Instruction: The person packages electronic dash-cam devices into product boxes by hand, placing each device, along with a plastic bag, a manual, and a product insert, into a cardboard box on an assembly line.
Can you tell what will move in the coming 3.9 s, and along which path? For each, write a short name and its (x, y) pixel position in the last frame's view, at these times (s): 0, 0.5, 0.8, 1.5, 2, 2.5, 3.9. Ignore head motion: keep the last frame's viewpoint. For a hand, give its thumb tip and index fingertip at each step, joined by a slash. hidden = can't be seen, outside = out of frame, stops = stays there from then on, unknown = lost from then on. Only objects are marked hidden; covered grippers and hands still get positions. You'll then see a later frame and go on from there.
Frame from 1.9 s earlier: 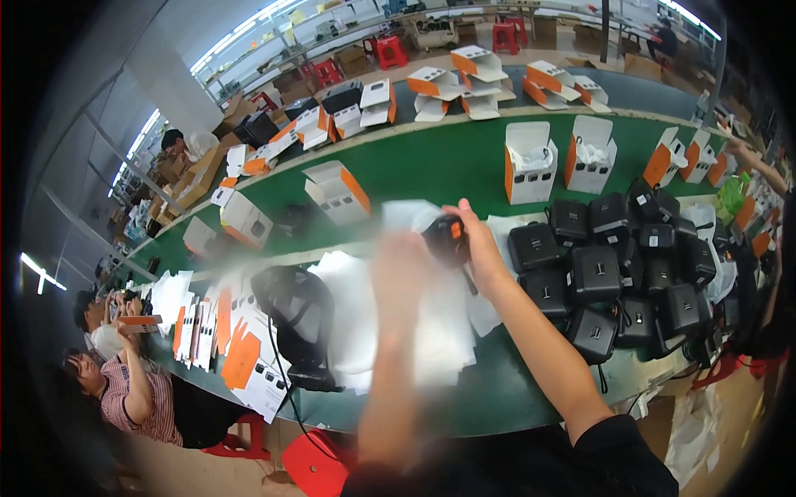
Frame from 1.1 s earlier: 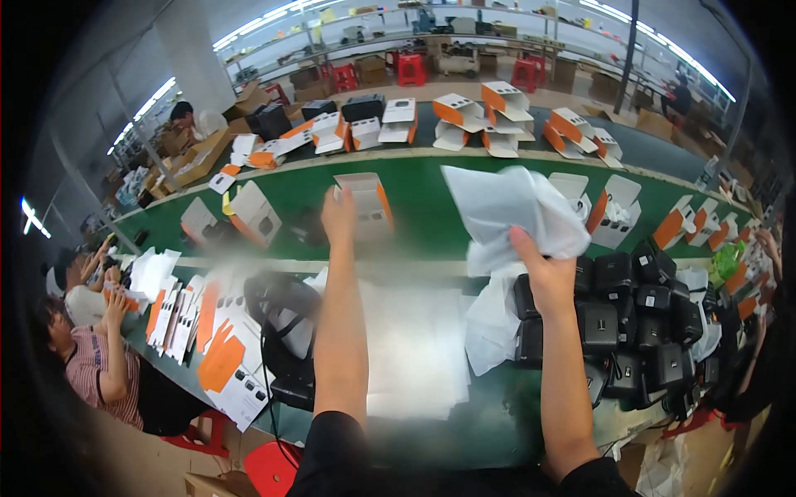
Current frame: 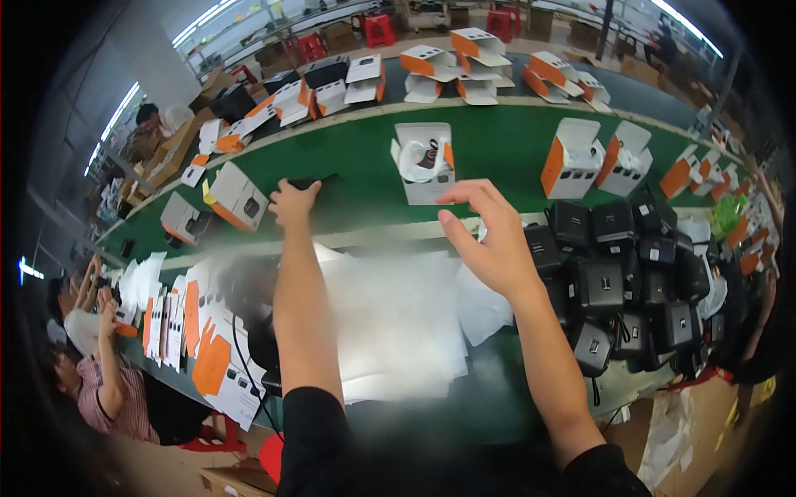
black device with wrist strap: (300, 190) (503, 194) (539, 213) (453, 238) (417, 254) (374, 259) (435, 222)
translucent white plastic bag: hidden hidden hidden (370, 266) (389, 261) (378, 262) (418, 213)
left hand: (318, 186)/(280, 185) (401, 224)/(370, 182) (393, 298)/(382, 296) (370, 280)/(367, 281) (406, 290)/(407, 289) (362, 270)/(374, 273) (249, 155)/(241, 143)
right hand: (449, 214)/(448, 199) (478, 176)/(460, 167) (498, 171)/(465, 164) (455, 198)/(434, 212) (396, 255)/(407, 247) (395, 238)/(400, 251) (429, 250)/(435, 195)

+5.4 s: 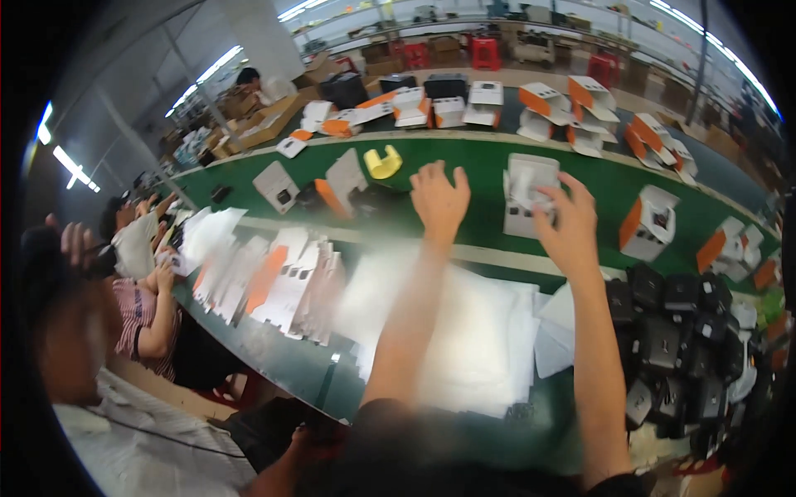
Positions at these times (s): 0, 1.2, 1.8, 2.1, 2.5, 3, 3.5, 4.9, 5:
black device with wrist strap: (373, 201) (633, 258) (541, 278) (529, 274) (574, 271) (563, 268) (564, 182) (650, 232) (650, 232)
black device with wrist strap: (308, 199) (308, 199) (308, 199) (308, 199) (308, 199) (308, 199) (308, 199) (390, 198) (443, 197)
white and orange product box: (342, 184) (342, 184) (342, 184) (342, 184) (342, 184) (342, 184) (535, 230) (639, 228) (639, 228)
translucent white plastic bag: hidden hidden (501, 276) (511, 252) (547, 261) (545, 257) (544, 168) (638, 227) (638, 227)
left hand: (459, 174)/(443, 170) (476, 303)/(469, 299) (496, 291)/(493, 287) (507, 248)/(511, 247) (366, 172)/(359, 151) (369, 158)/(363, 143) (495, 204)/(487, 210) (400, 210)/(373, 186) (444, 211)/(419, 178)
right hand: (545, 212)/(547, 197) (600, 228)/(587, 223) (510, 265)/(518, 262) (512, 280)/(516, 241) (540, 266)/(545, 243) (539, 270)/(543, 246) (536, 194)/(547, 165) (540, 240)/(537, 235) (541, 233)/(536, 231)

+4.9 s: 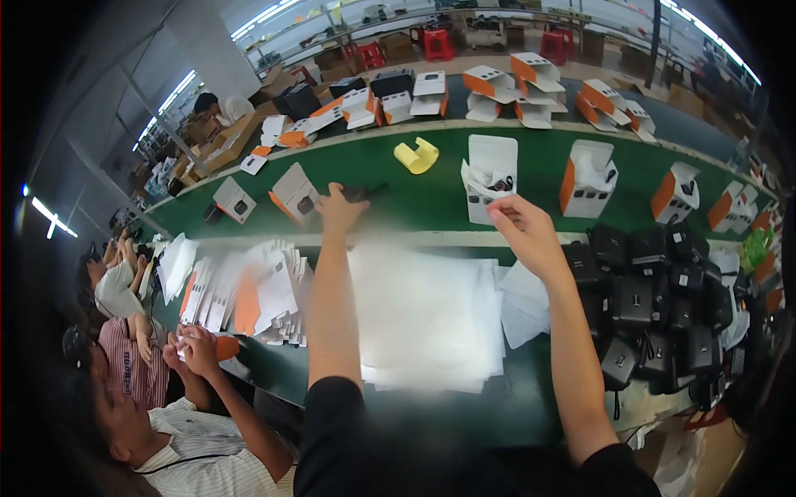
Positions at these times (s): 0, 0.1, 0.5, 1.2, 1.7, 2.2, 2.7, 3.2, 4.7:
black device with wrist strap: (352, 196) (396, 187) (650, 264) (481, 269) (450, 274) (458, 268) (489, 256) (530, 200) hidden
white and orange product box: (296, 194) (296, 194) (296, 194) (296, 194) (296, 194) (296, 194) (296, 194) (376, 180) (467, 171)
translucent white plastic bag: hidden hidden hidden (426, 263) (421, 266) (433, 267) (472, 226) (495, 210) (513, 175)
left hand: (367, 206)/(339, 188) (406, 202)/(378, 174) (462, 273)/(449, 253) (423, 269)/(422, 265) (415, 269)/(417, 270) (418, 263)/(421, 272) (478, 223)/(485, 227) (347, 200)/(345, 187) (435, 167)/(437, 170)
right hand: (493, 215)/(491, 210) (494, 208)/(492, 207) (531, 186)/(516, 175) (451, 248)/(448, 251) (436, 255)/(437, 256) (457, 256)/(463, 265) (454, 280)/(458, 230) (485, 245)/(493, 209) (545, 196)/(553, 183)

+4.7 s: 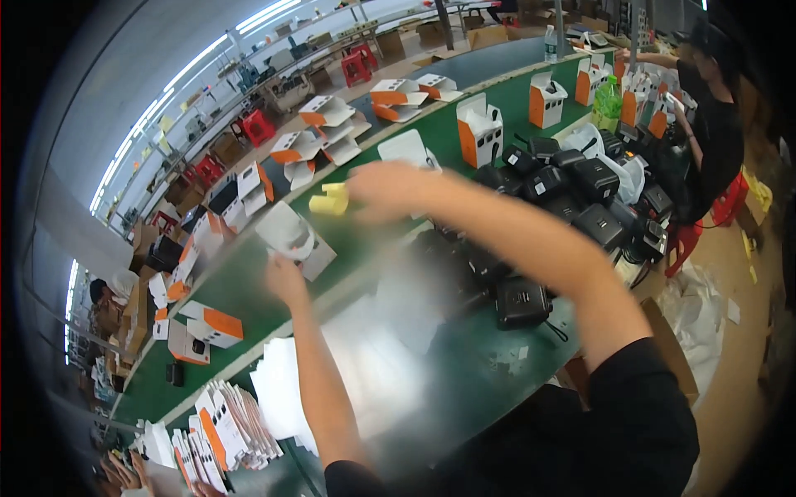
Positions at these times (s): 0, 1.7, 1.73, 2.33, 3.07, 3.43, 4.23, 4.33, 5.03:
black device with wrist strap: hidden (356, 307) (353, 307) (384, 297) hidden hidden hidden hidden hidden
black device with wrist strap: hidden hidden hidden (485, 189) (485, 189) (467, 195) (386, 279) (380, 297) (374, 315)
white and orange product box: (296, 242) (377, 189) stops
white and orange product box: (214, 323) (214, 323) (214, 323) (214, 323) (286, 245) (295, 251) stops
translucent white plastic bag: hidden (319, 339) (313, 339) (316, 332) (293, 246) stops
left hand: (278, 253)/(284, 253) (362, 328)/(361, 327) (354, 328)/(354, 326) (206, 306)/(197, 312) (292, 260)/(297, 266) (266, 284)/(262, 285) (354, 335)/(349, 334) (351, 331)/(347, 330) (364, 328)/(369, 328)
right hand: (362, 220)/(366, 203) (364, 306)/(359, 295) (366, 305)/(359, 292) (376, 311)/(369, 282) (322, 267)/(315, 250) (462, 185)/(488, 159) (395, 266)/(393, 267) (391, 285)/(387, 294) (383, 311)/(381, 298)

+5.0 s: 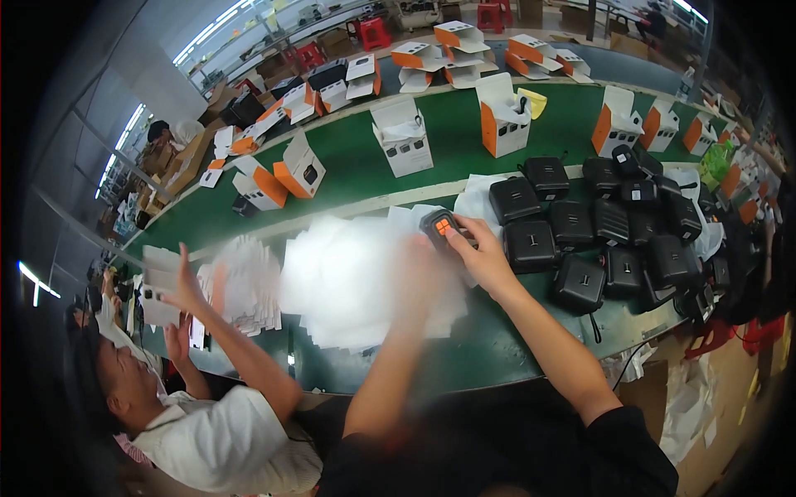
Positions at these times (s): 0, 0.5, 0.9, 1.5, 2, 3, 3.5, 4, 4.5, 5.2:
black device with wrist strap: (442, 230) (427, 224) (423, 212) (444, 253) (477, 232) (400, 88) (453, 135) (499, 120) stops
black device with wrist strap: (530, 245) (530, 245) (530, 245) (530, 245) (530, 245) (530, 245) (530, 245) (530, 245) (566, 236) (512, 216)
white and orange product box: (300, 165) (300, 165) (300, 165) (321, 157) (372, 127) (411, 139) (490, 115) stops
translucent white plastic bag: (413, 230) (424, 233) (431, 209) (434, 244) (468, 224) (392, 87) (444, 129) (489, 115) stops
left hand: (424, 241)/(427, 242) (409, 236)/(412, 247) (404, 202)/(418, 217) (306, 168)/(292, 165) (365, 132)/(343, 136) (384, 120)/(396, 122) (360, 127)/(351, 127) (343, 155)/(333, 164) (437, 249)/(426, 241) (441, 245)/(438, 244)
right hand: (450, 231)/(451, 220) (444, 216)/(443, 224) (457, 193)/(456, 194) (458, 256)/(459, 230) (473, 262)/(487, 218) (407, 99)/(416, 68) (455, 155)/(456, 141) (464, 185)/(463, 176) (580, 267)/(565, 218) (536, 210)/(517, 211)

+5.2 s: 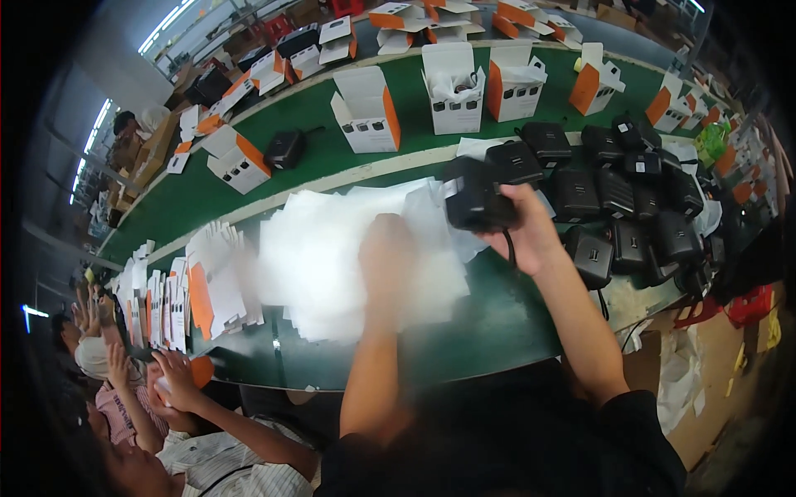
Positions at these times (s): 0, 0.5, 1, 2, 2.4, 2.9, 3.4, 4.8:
black device with wrist strap: (478, 195) (423, 218) (392, 212) (374, 96) (387, 116) (391, 110) hidden hidden
black device with wrist strap: (286, 149) (286, 149) (286, 149) (286, 149) (286, 149) (312, 115) (385, 114) (347, 151)
white and orange product box: (366, 111) (366, 111) (366, 111) (375, 127) (368, 112) (405, 72) stops
translucent white plastic bag: (417, 217) (379, 216) (371, 208) (367, 94) (375, 119) (381, 111) hidden hidden
translucent white plastic bag: hidden hidden hidden hidden hidden hidden (349, 237) (374, 135)
left hand: (402, 225)/(399, 224) (381, 228)/(377, 226) (361, 216)/(368, 218) (353, 111)/(351, 114) (352, 115)/(351, 123) (341, 134)/(302, 106) (369, 242)/(357, 244) (253, 134)/(243, 136)
right hand: (506, 188)/(484, 187) (428, 207)/(420, 203) (397, 199)/(385, 189) (384, 102)/(366, 68) (398, 133)/(376, 115) (386, 130)/(395, 117) (395, 98)/(388, 96) (380, 160)/(391, 120)

